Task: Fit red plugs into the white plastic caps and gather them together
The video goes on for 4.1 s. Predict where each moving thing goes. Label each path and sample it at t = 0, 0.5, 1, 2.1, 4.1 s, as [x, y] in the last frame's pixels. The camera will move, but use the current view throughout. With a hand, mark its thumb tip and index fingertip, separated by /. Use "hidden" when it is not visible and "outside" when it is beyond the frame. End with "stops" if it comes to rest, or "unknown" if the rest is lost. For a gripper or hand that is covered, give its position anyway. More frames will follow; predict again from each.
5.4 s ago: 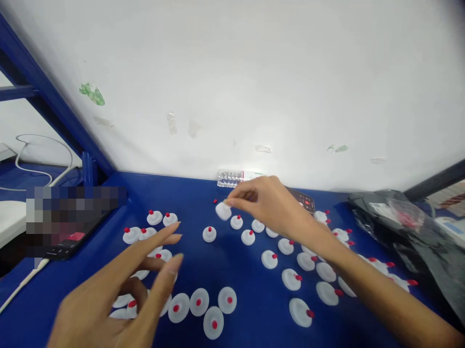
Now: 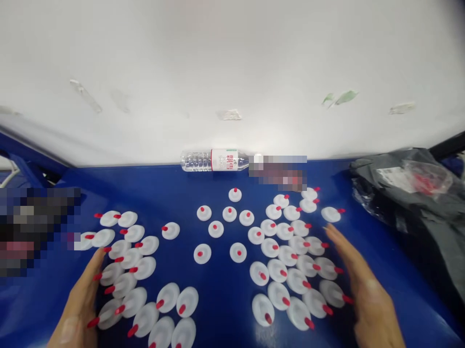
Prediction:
bunch of white caps with red plugs: hidden [143, 274] [143, 274] [152, 268] hidden
bunch of white caps with red plugs: [294, 259] [294, 259] [294, 259] [300, 272] [261, 267]
right hand: [357, 278]/[330, 235] [425, 324]/[377, 263] [360, 217]/[332, 192] [327, 217]/[296, 200] [339, 300]/[300, 242]

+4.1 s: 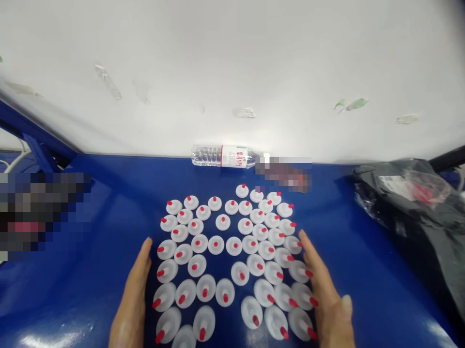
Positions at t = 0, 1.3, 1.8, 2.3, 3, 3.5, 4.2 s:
bunch of white caps with red plugs: hidden [197, 261] [197, 261] [197, 261] [206, 247] [207, 238] [210, 250]
bunch of white caps with red plugs: [270, 256] [254, 254] [254, 254] [254, 254] [267, 251] [261, 237] [264, 254]

